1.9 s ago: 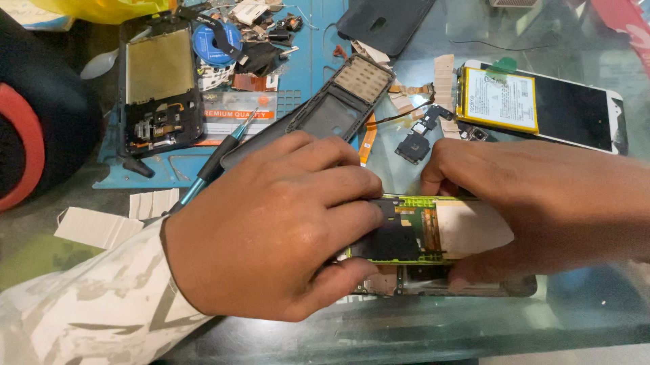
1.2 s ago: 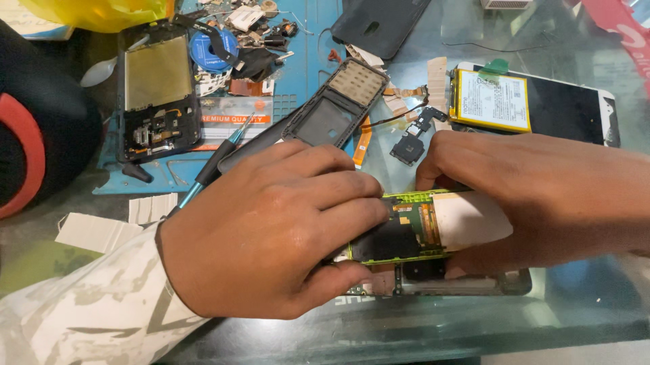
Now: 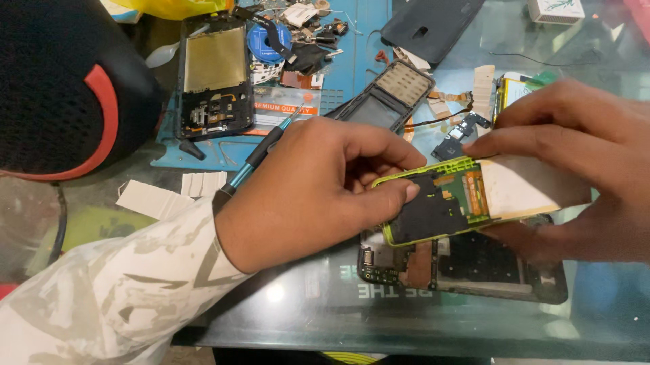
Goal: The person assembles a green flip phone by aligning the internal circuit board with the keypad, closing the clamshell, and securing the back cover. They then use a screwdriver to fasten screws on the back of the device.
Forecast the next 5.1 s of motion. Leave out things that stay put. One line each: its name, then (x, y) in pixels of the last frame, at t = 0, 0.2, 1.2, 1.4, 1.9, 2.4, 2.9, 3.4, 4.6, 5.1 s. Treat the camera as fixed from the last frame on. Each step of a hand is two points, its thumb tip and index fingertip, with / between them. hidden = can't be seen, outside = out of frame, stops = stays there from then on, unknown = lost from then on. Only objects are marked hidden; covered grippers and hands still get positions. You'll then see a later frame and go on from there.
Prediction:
green phone housing with circuit board and white-backed display: (472, 196) (467, 175) (464, 126) (460, 131) (460, 129) (458, 133) (452, 134) (458, 133) (455, 146) (458, 150)
left hand: (404, 196)/(410, 171) (404, 191)/(419, 170) (420, 171)/(415, 157) (423, 178)/(433, 147) (416, 179)/(426, 147) (421, 189)/(426, 159) (421, 192)/(428, 156) (419, 191)/(432, 154) (426, 189)/(428, 170) (425, 201)/(426, 167)
right hand: (493, 228)/(469, 145) (499, 198)/(520, 74) (485, 148)/(451, 132) (478, 161)/(450, 134) (471, 184)/(450, 137) (470, 181)/(449, 147) (469, 176)/(458, 161) (456, 199)/(441, 163) (454, 210)/(432, 170) (466, 189)/(446, 165)

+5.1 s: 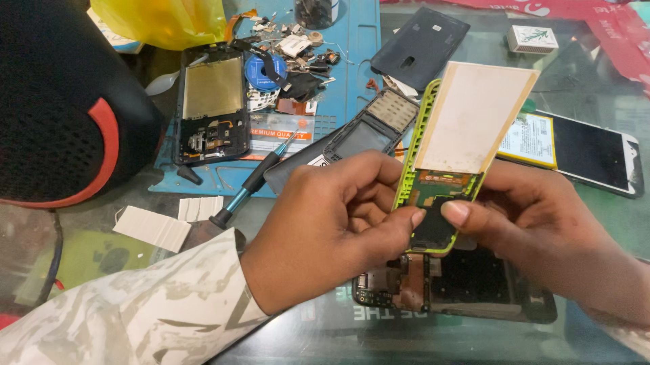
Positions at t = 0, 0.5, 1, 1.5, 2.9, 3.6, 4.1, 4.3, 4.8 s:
green phone housing with circuit board and white-backed display: (445, 174) (444, 173) (442, 184) (442, 180) (399, 204) (408, 197) stops
left hand: (414, 225)/(414, 192) (418, 225)/(426, 195) (421, 233)/(402, 217) (419, 231)/(402, 205) (419, 210)/(395, 129) (426, 205)/(372, 141) (430, 209)/(378, 150) (427, 204)/(373, 144) (423, 196)/(371, 139)
right hand: (455, 210)/(435, 187) (453, 208)/(438, 180) (453, 222)/(429, 196) (458, 218)/(433, 191) (429, 254)/(412, 216) (438, 224)/(420, 217) (452, 218)/(418, 212) (444, 214)/(413, 207) (449, 213)/(415, 202)

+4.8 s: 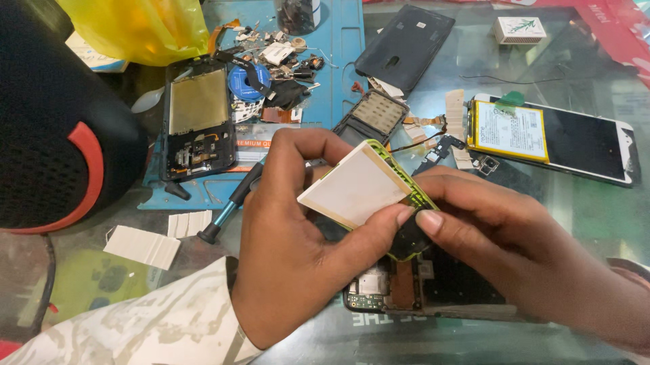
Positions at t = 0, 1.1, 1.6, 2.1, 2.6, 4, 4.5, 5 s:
green phone housing with circuit board and white-backed display: (387, 206) (380, 201) (385, 201) (389, 192) (391, 190) (409, 192) stops
left hand: (398, 210)/(342, 156) (393, 203)/(343, 146) (398, 208)/(357, 142) (376, 178)/(358, 152) (375, 174)/(353, 149) (386, 193)/(363, 153) (391, 207)/(359, 144) (382, 218)/(357, 128)
right hand: (431, 222)/(399, 211) (425, 214)/(395, 211) (425, 214)/(408, 209) (433, 203)/(419, 193) (422, 217)/(403, 190) (436, 243)/(421, 217) (434, 238)/(428, 212) (426, 238)/(422, 208)

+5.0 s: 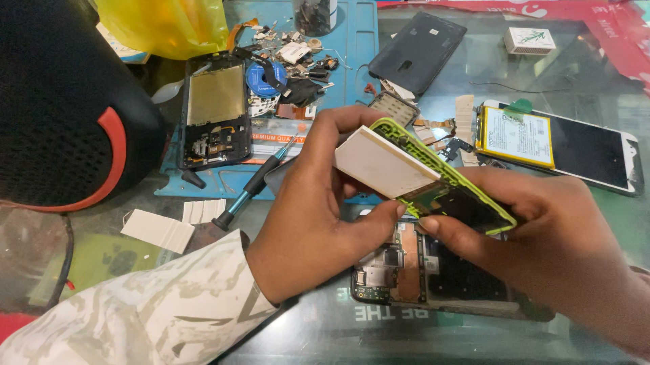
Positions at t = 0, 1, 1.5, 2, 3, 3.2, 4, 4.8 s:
green phone housing with circuit board and white-backed display: (427, 185) (430, 179) (426, 158) (420, 153) (425, 160) (426, 160) (428, 155) (430, 156)
left hand: (397, 208)/(378, 122) (408, 210)/(385, 131) (376, 149)/(372, 116) (380, 167)/(346, 90) (403, 197)/(374, 108) stops
right hand: (436, 233)/(433, 205) (471, 205)/(468, 143) (456, 197)/(459, 142) (468, 176)/(457, 137) (484, 167)/(447, 141) (480, 174)/(447, 134) (457, 200)/(452, 175) (450, 202)/(462, 173)

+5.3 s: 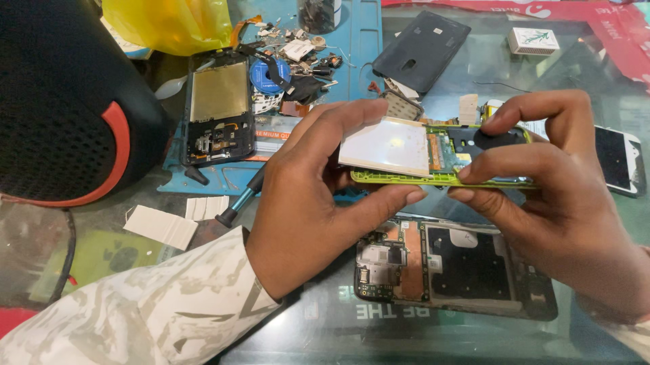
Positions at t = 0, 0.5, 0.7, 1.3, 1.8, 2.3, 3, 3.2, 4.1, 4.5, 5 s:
green phone housing with circuit board and white-backed display: (437, 154) (439, 154) (440, 154) (444, 153) (446, 154) (445, 155) (441, 159) (441, 163) (441, 168) (440, 164) (444, 170)
left hand: (411, 196)/(384, 110) (413, 195)/(383, 109) (414, 196)/(387, 110) (416, 198)/(387, 108) (409, 203)/(391, 102) (412, 201)/(396, 99) (404, 200)/(408, 111) (402, 205)/(421, 114) (396, 197)/(424, 122) (398, 199)/(419, 103) (405, 205)/(429, 109)
right hand: (459, 201)/(470, 172) (459, 200)/(479, 172) (460, 201)/(478, 171) (463, 195)/(499, 165) (464, 201)/(482, 172) (461, 200)/(472, 160) (472, 180)/(473, 162) (460, 188)/(477, 166) (482, 173)/(561, 93) (512, 147)/(513, 121) (512, 139)/(534, 129)

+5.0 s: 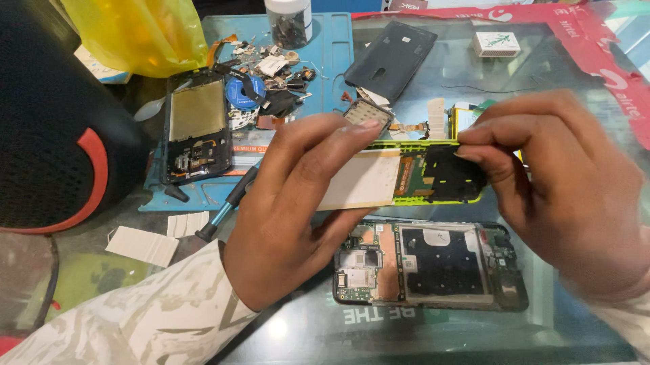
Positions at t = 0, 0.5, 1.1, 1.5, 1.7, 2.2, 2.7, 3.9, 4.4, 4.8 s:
green phone housing with circuit board and white-backed display: (402, 174) (400, 173) (396, 167) (392, 164) (393, 165) (396, 167) (391, 160) (392, 165) (380, 182) (386, 193)
left hand: (370, 210)/(373, 120) (366, 208)/(369, 121) (337, 193)/(383, 143) (343, 196)/(365, 131) (343, 198)/(366, 133) (341, 195)/(377, 139) (342, 189)/(364, 121) (345, 197)/(365, 126) (374, 202)/(363, 146) (377, 215)/(370, 174)
right hand: (465, 141)/(482, 131) (491, 119)/(487, 119) (473, 148)/(472, 123) (487, 134)/(479, 109) (472, 144)/(474, 114) (478, 161)/(474, 122) (504, 123)/(492, 104) (451, 159)/(436, 127) (434, 184)/(422, 156) (425, 203)/(413, 173)

